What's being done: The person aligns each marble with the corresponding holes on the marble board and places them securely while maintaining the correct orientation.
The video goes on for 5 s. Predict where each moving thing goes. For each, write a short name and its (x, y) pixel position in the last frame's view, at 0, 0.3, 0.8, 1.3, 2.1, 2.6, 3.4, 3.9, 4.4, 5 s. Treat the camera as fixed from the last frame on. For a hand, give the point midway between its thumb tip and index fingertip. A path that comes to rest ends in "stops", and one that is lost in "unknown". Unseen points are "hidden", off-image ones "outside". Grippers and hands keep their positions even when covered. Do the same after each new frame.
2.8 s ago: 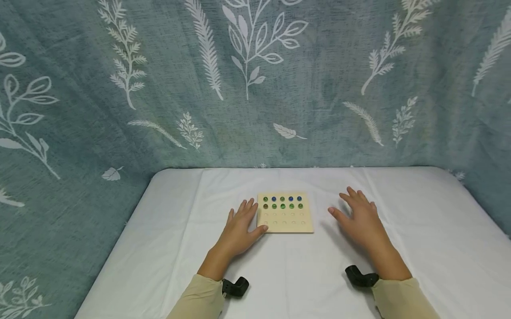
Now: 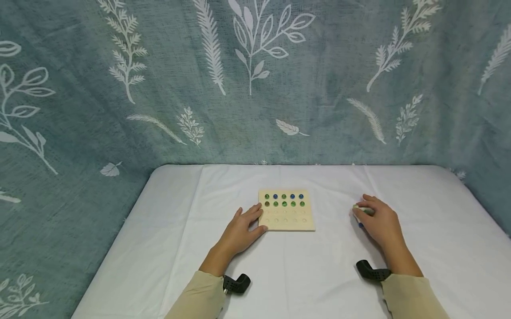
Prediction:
yellow-green glass marble: (354, 206) (336, 200) (309, 205) (305, 210) stops
right hand: (357, 203) (338, 198) (314, 203) (309, 208) (308, 209) (309, 209) (365, 198) (371, 204) (368, 207) (368, 209)

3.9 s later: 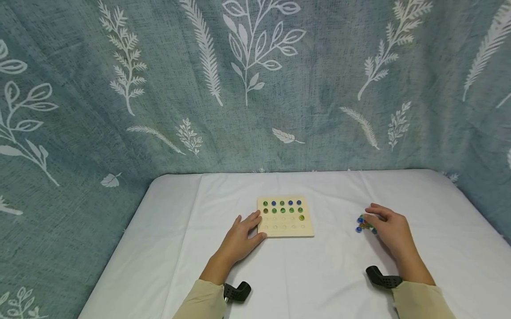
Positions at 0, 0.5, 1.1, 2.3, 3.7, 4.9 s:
green glass marble: (363, 216) (363, 216) (362, 217) (363, 215) (297, 212) hidden
right hand: (366, 208) (364, 210) (364, 213) (365, 209) (302, 208) unknown

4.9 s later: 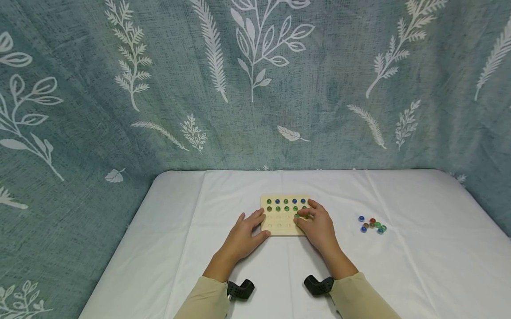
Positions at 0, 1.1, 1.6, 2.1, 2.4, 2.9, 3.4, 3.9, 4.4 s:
blue glass marble: (361, 219) (361, 219) (361, 219) (360, 218) (359, 218) (358, 220) (356, 220) (349, 211) (312, 209)

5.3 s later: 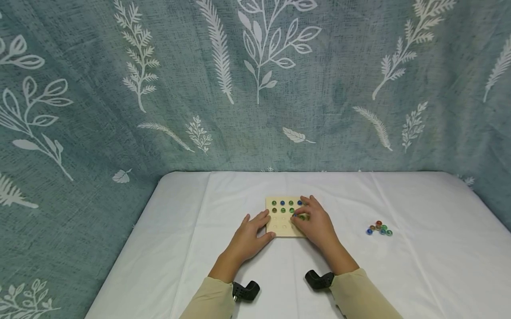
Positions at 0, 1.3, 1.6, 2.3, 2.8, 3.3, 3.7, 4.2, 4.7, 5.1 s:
right hand: (297, 214) (308, 209) (325, 206) (372, 209) (383, 213) (377, 221) (373, 223) stops

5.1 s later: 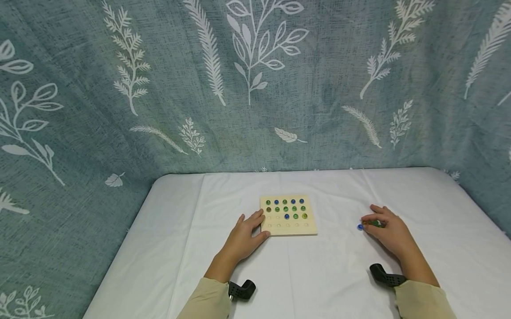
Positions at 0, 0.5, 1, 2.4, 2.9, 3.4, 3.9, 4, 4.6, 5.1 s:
amber-brown glass marble: (364, 222) (364, 223) (366, 218) (282, 213) (278, 216) stops
right hand: (363, 219) (363, 219) (366, 213) (286, 211) (282, 216) (281, 216) (301, 207) (307, 206) (358, 204) (372, 208)

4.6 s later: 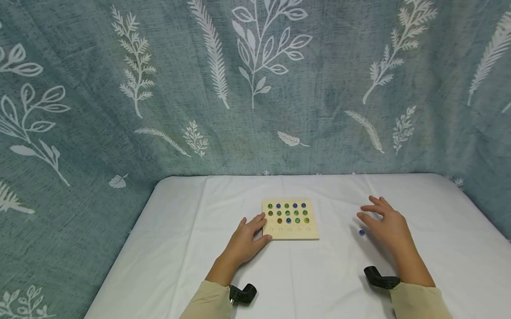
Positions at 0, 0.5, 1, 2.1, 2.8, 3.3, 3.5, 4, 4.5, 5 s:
red glass marble: (372, 224) (372, 224) (372, 224) (362, 226) (356, 219) (324, 215) (305, 213) (274, 218) stops
right hand: (361, 208) (375, 213) (378, 218) (365, 222) (356, 218) (326, 214) (307, 213) (278, 218) stops

